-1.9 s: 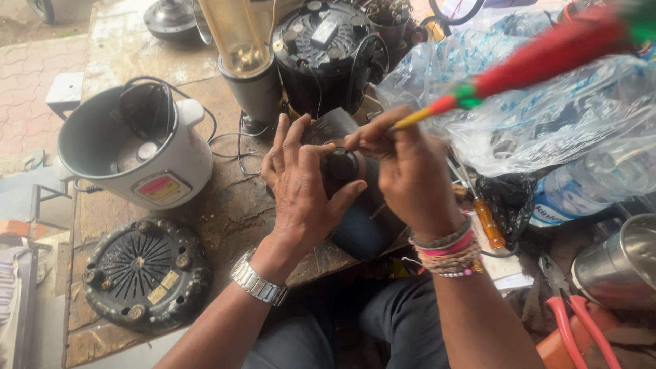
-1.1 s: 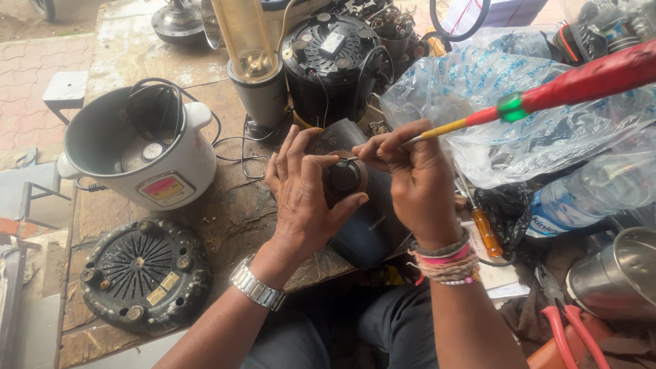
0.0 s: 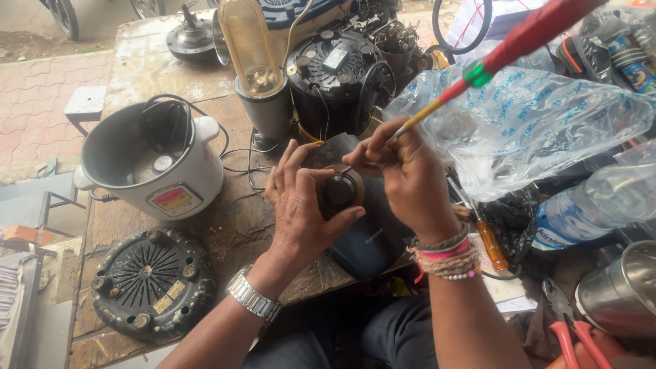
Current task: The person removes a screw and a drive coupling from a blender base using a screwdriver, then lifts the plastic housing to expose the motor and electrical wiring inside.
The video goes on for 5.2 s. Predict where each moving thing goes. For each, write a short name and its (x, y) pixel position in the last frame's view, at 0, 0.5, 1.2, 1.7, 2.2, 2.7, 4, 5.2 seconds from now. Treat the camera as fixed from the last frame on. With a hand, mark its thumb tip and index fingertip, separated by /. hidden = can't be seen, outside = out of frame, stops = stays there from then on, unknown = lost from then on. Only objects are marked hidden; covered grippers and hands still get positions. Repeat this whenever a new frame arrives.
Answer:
red-handled screwdriver with green and yellow collar: (439, 101) (421, 61) (461, 87) (437, 79) (460, 90) (415, 64) (493, 165) (469, 176)
round black knob: (339, 191) (337, 192) (338, 189) (337, 192) (341, 188) (341, 194) (346, 175) (341, 175)
left hand: (359, 213)/(326, 169) (359, 214)/(327, 169) (361, 213)/(328, 168) (359, 215)/(331, 167) (363, 212)/(332, 165) (363, 214)/(332, 168) (365, 187)/(342, 157) (355, 191)/(330, 156)
right hand: (375, 146)/(374, 144) (380, 137)/(375, 118) (385, 136)/(386, 131) (388, 136)/(384, 121) (382, 136)/(386, 131) (379, 134)/(370, 121) (536, 114)/(533, 112) (511, 212)/(516, 170)

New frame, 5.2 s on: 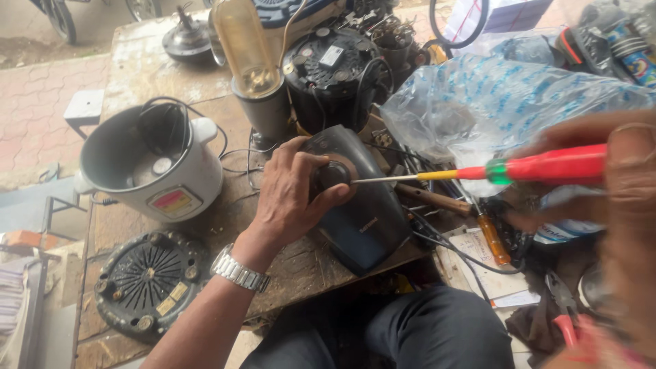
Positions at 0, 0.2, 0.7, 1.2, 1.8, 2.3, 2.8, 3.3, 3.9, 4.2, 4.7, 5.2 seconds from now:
red-handled screwdriver with green and yellow collar: (455, 174) (455, 190) (471, 205) (460, 256) (468, 272) (419, 189) (410, 281) (428, 203) (419, 276) (403, 273) (450, 216) (444, 231)
round black knob: (332, 176) (330, 178) (329, 176) (331, 188) (330, 188) (331, 188) (334, 173) (338, 173) (338, 166) (334, 168) (320, 170) (320, 175)
black blender base with copper dial ring: (351, 201) (351, 201) (344, 203) (348, 215) (344, 214) (348, 214) (346, 199) (345, 202) (343, 197) (344, 197) (338, 198) (337, 201)
left hand: (346, 191)/(320, 157) (347, 191)/(321, 156) (345, 199)/(330, 150) (348, 208)/(339, 163) (347, 201)/(337, 156) (345, 199)/(335, 159) (334, 170)/(338, 149) (335, 167)/(342, 150) (342, 161)/(341, 138) (345, 187)/(337, 143) (334, 195)/(333, 147) (335, 199)/(335, 153)
right hand: (497, 210)/(501, 167) (507, 223)/(495, 181) (505, 232)/(499, 206) (474, 290)/(474, 253) (494, 317)/(486, 269) (441, 202)/(450, 187) (416, 324)/(422, 285) (462, 240)/(462, 210) (420, 293)/(421, 255) (430, 285)/(403, 270) (465, 241)/(457, 212) (437, 243)/(428, 215)

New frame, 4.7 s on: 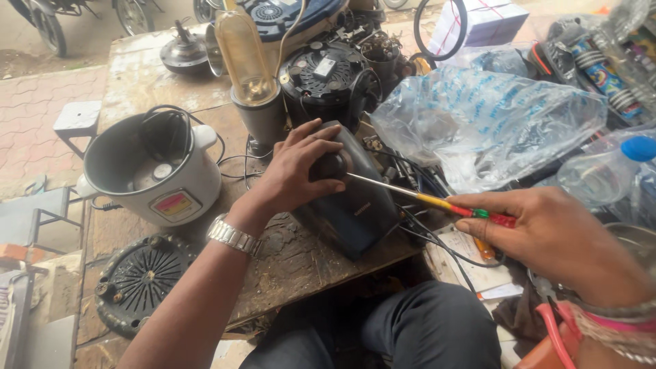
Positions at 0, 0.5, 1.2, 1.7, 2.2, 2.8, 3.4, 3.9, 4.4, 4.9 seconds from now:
red-handled screwdriver with green and yellow collar: (448, 206) (442, 222) (433, 177) (425, 175) (411, 171) stops
round black knob: (329, 166) (328, 171) (336, 170) (298, 147) (284, 135) (277, 137) (263, 243) (282, 238) stops
left hand: (339, 191)/(338, 147) (340, 195)/(340, 152) (348, 194)/(347, 156) (293, 130)/(318, 124) (267, 127)/(310, 122) (258, 128)/(304, 123) (276, 257)/(266, 231) (275, 174)/(268, 166) (353, 264)/(351, 240) (389, 311)/(385, 278)
right hand: (462, 228)/(454, 203) (436, 234)/(427, 209) (448, 191)/(446, 187) (434, 188)/(436, 172) (315, 218)/(339, 160) (320, 220)/(349, 158) (325, 217)/(361, 150) (325, 218)/(362, 151) stops

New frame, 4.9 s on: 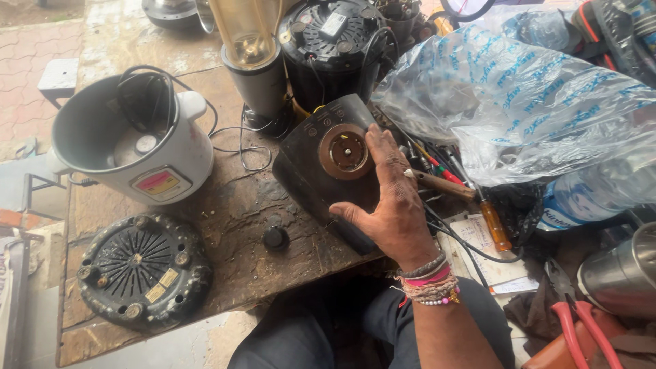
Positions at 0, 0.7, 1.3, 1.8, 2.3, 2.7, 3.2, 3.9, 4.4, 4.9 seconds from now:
round black knob: (275, 239) (275, 239) (275, 239) (278, 240) (275, 235) (271, 234) (295, 198) (347, 154) (357, 146) (362, 153)
left hand: (411, 345)/(406, 300) (419, 357)/(413, 312) (384, 319)/(380, 281) (296, 244)/(280, 215) (285, 244)/(275, 219) (280, 244)/(267, 222) (279, 213)/(290, 179) (354, 168)/(340, 131) (370, 159)/(341, 123) (336, 170)/(370, 121)

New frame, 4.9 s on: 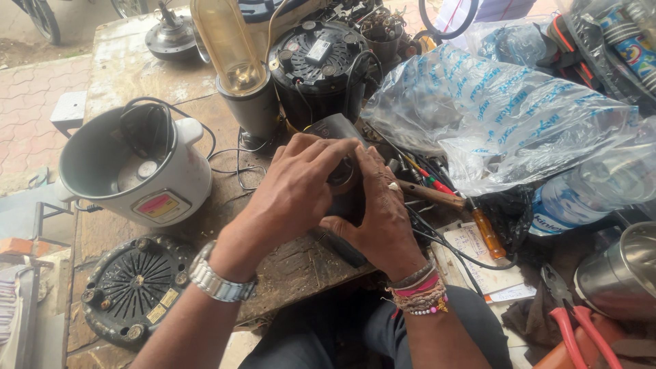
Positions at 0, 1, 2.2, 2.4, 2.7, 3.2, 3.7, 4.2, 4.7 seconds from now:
round black knob: (340, 170) (330, 150) (316, 135) (264, 141) (253, 252) (253, 259) stops
black blender base with copper dial ring: (343, 197) (343, 197) (343, 197) (343, 197) (343, 197) (343, 197) (334, 187) (315, 194) (307, 221)
left hand: (323, 187)/(350, 140) (320, 166)/(337, 131) (293, 139)/(312, 112) (262, 165)/(258, 135) (258, 265)/(257, 235) (296, 166)/(278, 132) (334, 151)/(341, 140) (326, 155)/(323, 142) (321, 157)/(312, 121)
right hand: (324, 224)/(363, 146) (323, 223)/(359, 145) (320, 224)/(353, 149) (320, 224)/(353, 150) (320, 223)/(352, 150) (321, 226)/(337, 161) (331, 237)/(390, 152) (310, 239)/(366, 153) (417, 209)/(426, 182)

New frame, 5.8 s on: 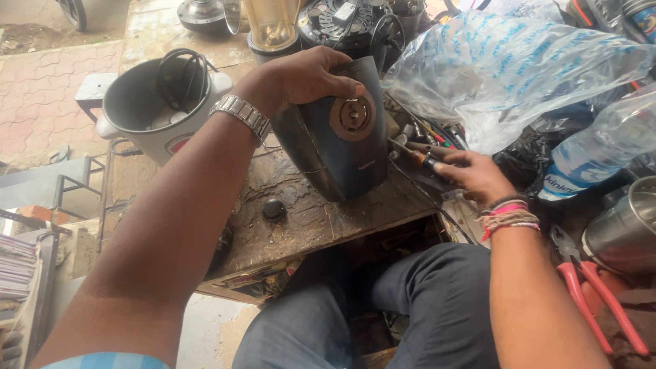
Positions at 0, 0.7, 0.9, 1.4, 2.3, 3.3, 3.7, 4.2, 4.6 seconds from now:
black blender base with copper dial ring: (334, 136) (338, 130) (336, 132) (334, 138) (383, 175) (382, 164) stops
orange screwdriver with black taped handle: (428, 159) (416, 166) (413, 166) (429, 148) (470, 41) (454, 62) (446, 61) (442, 64) (426, 77)
left hand: (367, 93)/(357, 80) (364, 84)/(354, 66) (364, 83)/(355, 69) (359, 91)/(341, 64) (394, 114)/(377, 110) (395, 113)/(392, 116) (397, 115)/(391, 117) (396, 106)/(393, 115) (392, 108)/(388, 114)
right hand: (437, 170)/(442, 162) (435, 186)/(440, 168) (436, 169)/(436, 177) (443, 146)/(463, 153) (526, 35)/(527, 27) (501, 87)/(554, 21) (493, 88)/(537, 28) (510, 58)/(586, 8) outside

